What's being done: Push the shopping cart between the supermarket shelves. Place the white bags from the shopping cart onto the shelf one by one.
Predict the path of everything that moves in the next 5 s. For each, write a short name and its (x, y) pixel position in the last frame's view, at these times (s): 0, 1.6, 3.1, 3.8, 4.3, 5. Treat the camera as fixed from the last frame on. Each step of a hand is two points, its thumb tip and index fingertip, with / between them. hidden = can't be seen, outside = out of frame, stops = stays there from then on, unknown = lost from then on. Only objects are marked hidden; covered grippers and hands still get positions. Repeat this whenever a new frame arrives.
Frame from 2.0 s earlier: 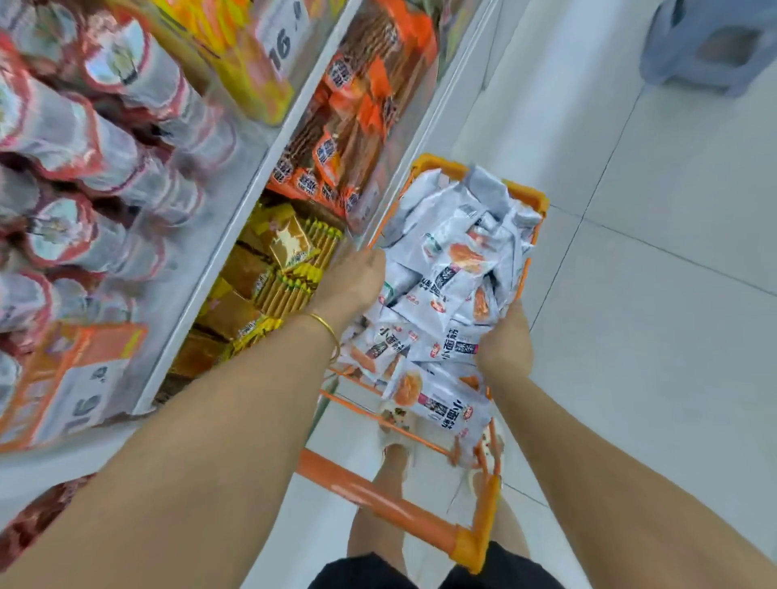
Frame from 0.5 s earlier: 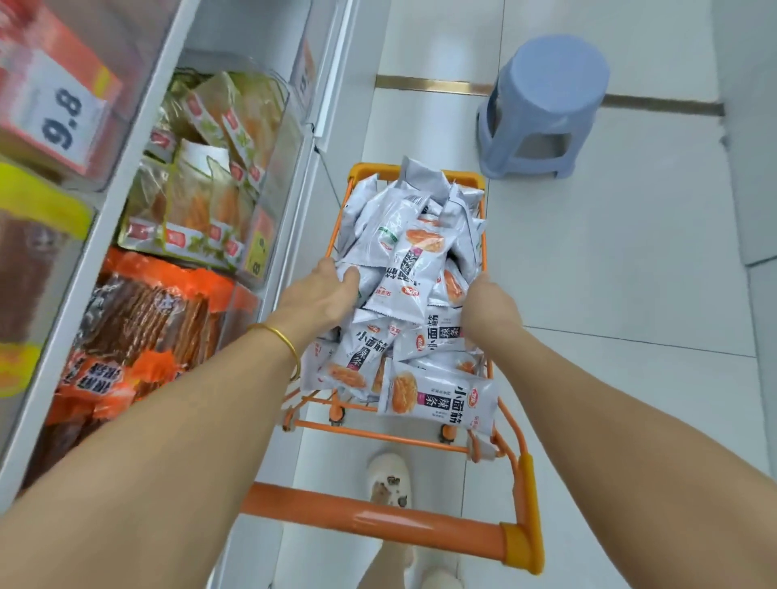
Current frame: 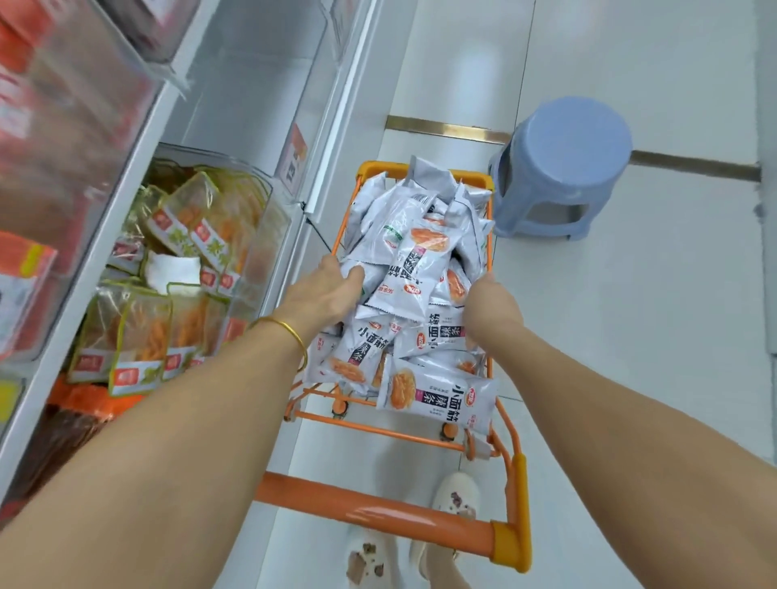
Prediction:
orange shopping cart: (409, 316) (431, 56) (444, 47) (457, 48) stops
clear plastic bin: (243, 91) (243, 91) (243, 91) (253, 90) (267, 80) (283, 78)
left hand: (353, 270)/(333, 260) outside/(361, 3) (348, 21)/(367, 26) (315, 44)/(308, 49) (311, 34)/(312, 33) outside/(335, 5)
right hand: (485, 315)/(498, 273) (496, 6)/outside (369, 18)/(366, 28) outside outside outside

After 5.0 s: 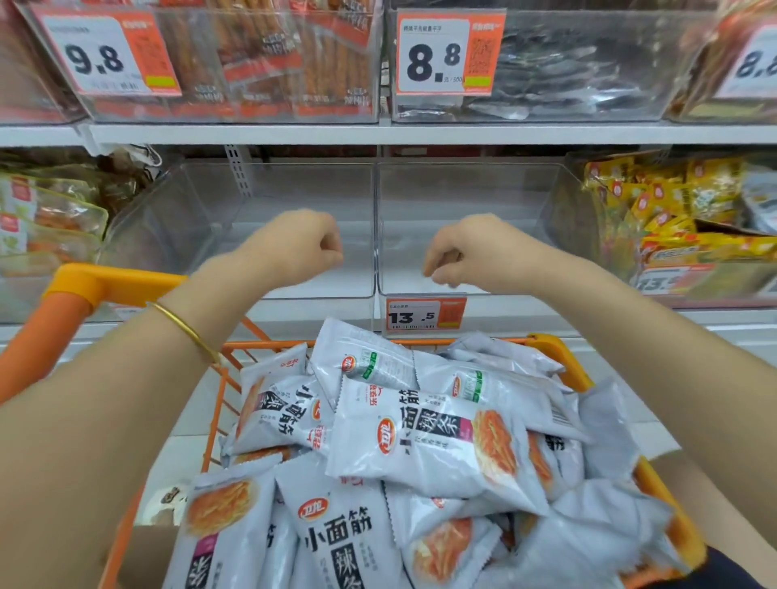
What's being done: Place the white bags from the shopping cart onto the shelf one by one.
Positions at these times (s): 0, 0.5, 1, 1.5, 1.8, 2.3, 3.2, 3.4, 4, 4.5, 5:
white snack bag: (362, 362) (380, 328) (401, 245) (426, 215) (405, 212) (403, 208) (407, 191) stops
white snack bag: (504, 355) (504, 355) (504, 355) (504, 355) (504, 355) (504, 355) (489, 322) (473, 288) (435, 231) (417, 220) (405, 218)
left hand: (342, 252)/(334, 255) (356, 270)/(365, 272) (381, 162)/(368, 180) (385, 243)/(390, 210) (382, 241)/(389, 214) (381, 241)/(393, 214) (460, 303)/(457, 301) (455, 274)/(453, 273) (433, 175)/(438, 207) (386, 187)/(380, 183) (385, 237)/(387, 210)
right hand: (435, 272)/(428, 272) (373, 301)/(369, 312) (388, 258)/(371, 248) (418, 233)/(426, 225) (398, 225)/(409, 219) (404, 222)/(427, 206) (470, 284)/(475, 294) (468, 232)/(467, 244) (407, 225)/(413, 213) (419, 232)/(412, 228) (406, 224)/(409, 218)

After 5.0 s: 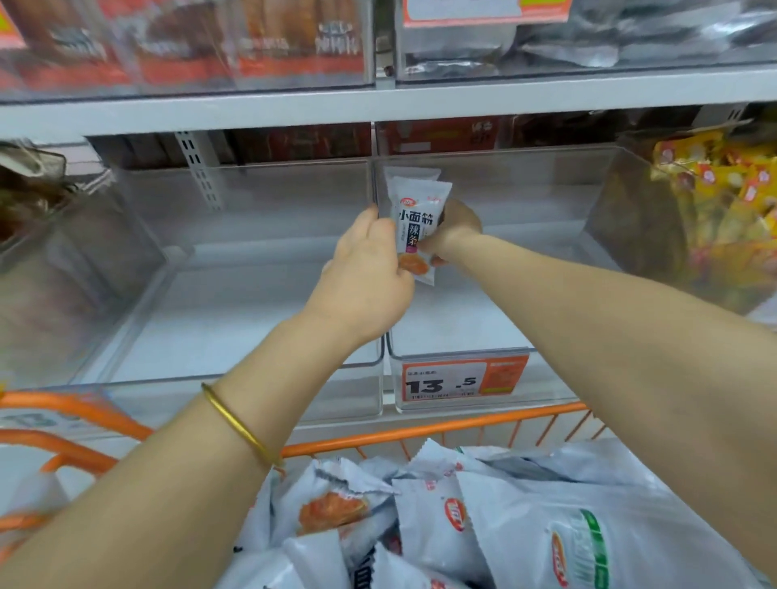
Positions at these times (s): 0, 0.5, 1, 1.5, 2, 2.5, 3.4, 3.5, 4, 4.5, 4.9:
white snack bag: (415, 230) (410, 228) (412, 182) stops
white snack bag: (583, 461) (583, 461) (583, 461) (589, 397) (517, 264) (425, 229) (417, 238) (416, 238) (521, 265) stops
white snack bag: (607, 540) (607, 540) (607, 540) (607, 540) (607, 540) (607, 540) (607, 540) (607, 540) (620, 487) (608, 394) (525, 265)
left hand: (393, 263)/(392, 223) (396, 262)/(393, 216) (469, 285)/(476, 262) (562, 377)/(555, 355) (447, 212)/(463, 196) (413, 289)/(405, 231) (410, 288)/(403, 240) (411, 290)/(403, 238) (482, 308)/(478, 291) (522, 293)/(527, 306) (422, 219)/(407, 218)
right hand: (418, 238)/(420, 228) (421, 246)/(437, 232) (550, 352)/(550, 352) (563, 366)/(568, 374) (501, 238)/(475, 278) (417, 253)/(424, 238) (412, 257)/(417, 252) (419, 253)/(432, 257) (562, 522)/(521, 438) (566, 320)/(540, 337) (503, 249)/(501, 254)

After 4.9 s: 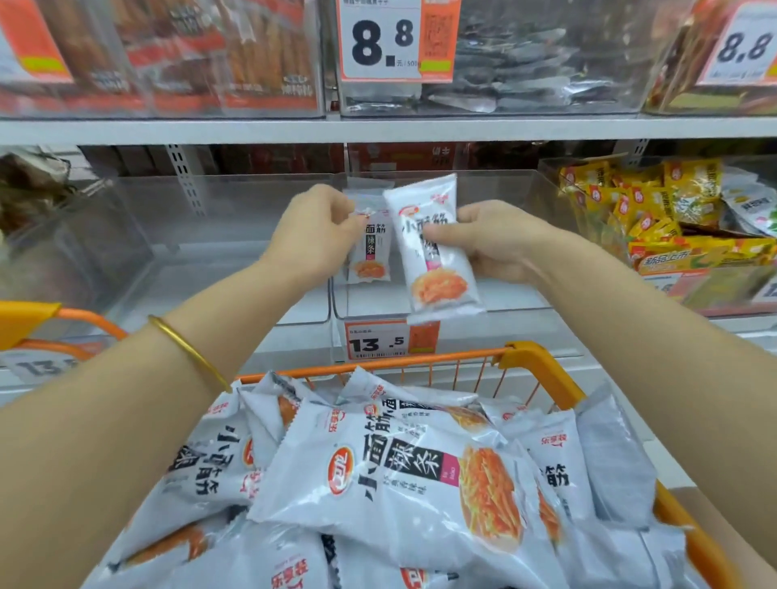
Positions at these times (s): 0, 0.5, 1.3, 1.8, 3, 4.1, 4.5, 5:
white snack bag: (433, 249) (374, 252) (370, 250) (360, 239) (360, 239) hidden hidden hidden
white snack bag: (413, 401) (413, 401) (413, 401) (400, 404) (383, 242) (364, 255) (362, 213) (362, 213)
white snack bag: hidden hidden hidden hidden (408, 392) (427, 396) (400, 325) (405, 270)
left hand: (360, 215)/(352, 215) (360, 275)/(350, 226) (366, 277)/(353, 228) (384, 279)/(375, 270) (359, 276)/(344, 219) (367, 245)/(365, 225) (406, 254)/(386, 272) (372, 229)/(382, 219)
right hand: (420, 238)/(421, 243) (361, 245)/(374, 235) (388, 251)/(405, 233) (366, 381)/(374, 370) (379, 265)/(386, 247) (359, 383)/(366, 371) (402, 276)/(414, 287) (390, 235)/(354, 297)

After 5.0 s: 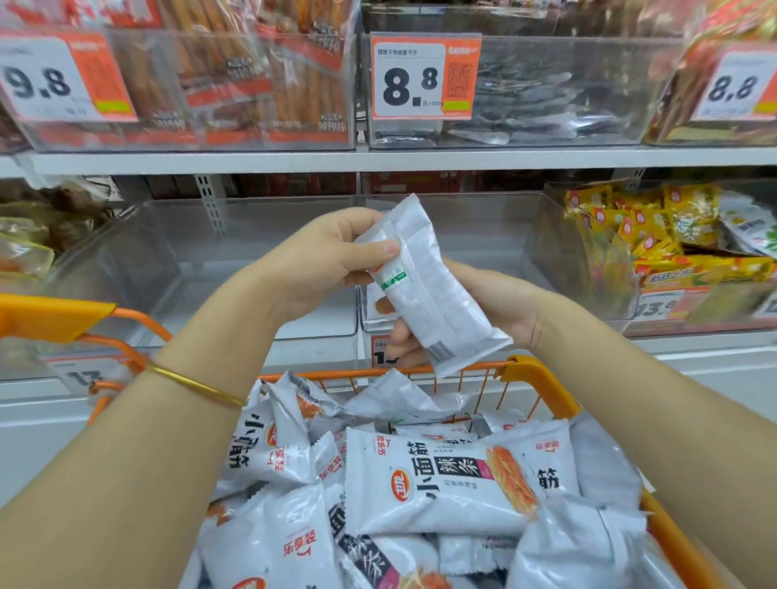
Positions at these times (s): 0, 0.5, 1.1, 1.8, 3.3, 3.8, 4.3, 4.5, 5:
white snack bag: (427, 285) (406, 267) (390, 281) (388, 282) (385, 241) (385, 241) (385, 241) hidden hidden
white snack bag: (401, 400) (401, 400) (401, 400) (408, 382) (422, 235) (389, 289) (388, 288) (390, 289) (395, 279)
white snack bag: (447, 480) (447, 480) (447, 480) (447, 480) (447, 480) (447, 480) (447, 480) (447, 480) (424, 391)
left hand: (400, 249)/(410, 240) (376, 302)/(369, 244) (371, 311)/(372, 246) (388, 275)/(389, 260) (365, 230)/(362, 234) (366, 312)/(354, 271) (373, 288)/(347, 256) (388, 283)/(373, 262) (407, 280)/(385, 294)
right hand: (416, 254)/(382, 310) (398, 276)/(404, 264) (379, 292)/(399, 284) (398, 358)/(419, 355) (413, 261)/(413, 246) (387, 310)/(400, 295) (405, 298)/(424, 282) (422, 334)/(429, 334) (408, 385)/(399, 375)

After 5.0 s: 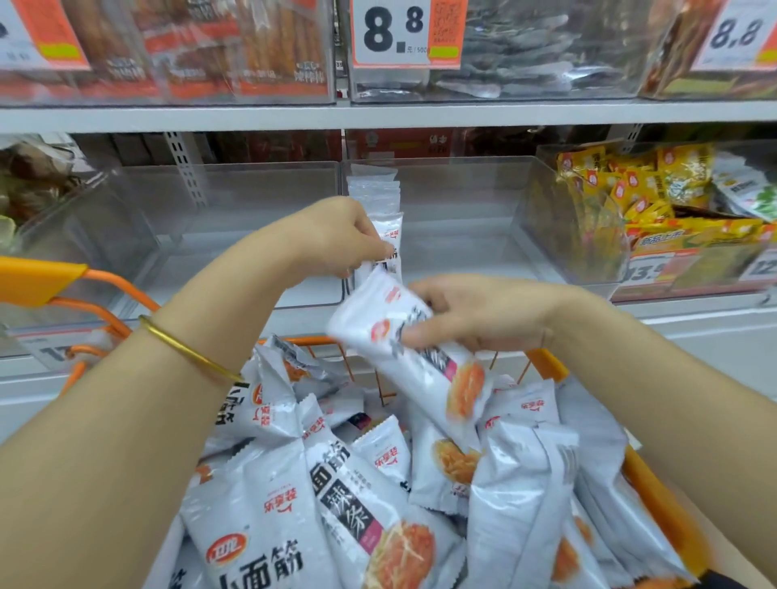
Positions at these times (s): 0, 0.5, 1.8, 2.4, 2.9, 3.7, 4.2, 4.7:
white snack bag: (381, 243) (373, 219) (373, 219) (373, 219) (373, 219) hidden hidden hidden
white snack bag: (410, 352) (387, 227) (380, 239) (380, 239) (380, 239) hidden hidden hidden
white snack bag: (443, 455) (443, 455) (439, 426) (394, 216) (383, 269) (389, 274) stops
white snack bag: (522, 413) (522, 413) (522, 413) (522, 413) (522, 413) (522, 413) (482, 383) (463, 269)
left hand: (393, 245)/(371, 259) (353, 276)/(333, 233) (390, 286)/(375, 296) (383, 216)/(389, 206) (353, 243)/(349, 224) (401, 251)/(399, 243) (442, 272)/(431, 285) (431, 213)/(424, 228)
right hand: (395, 350)/(386, 340) (387, 224)/(392, 209) (411, 359)/(401, 353) (405, 231)/(406, 228) (391, 286)/(398, 282) (454, 352)/(466, 359) (466, 317)/(453, 306) (438, 275)/(436, 269)

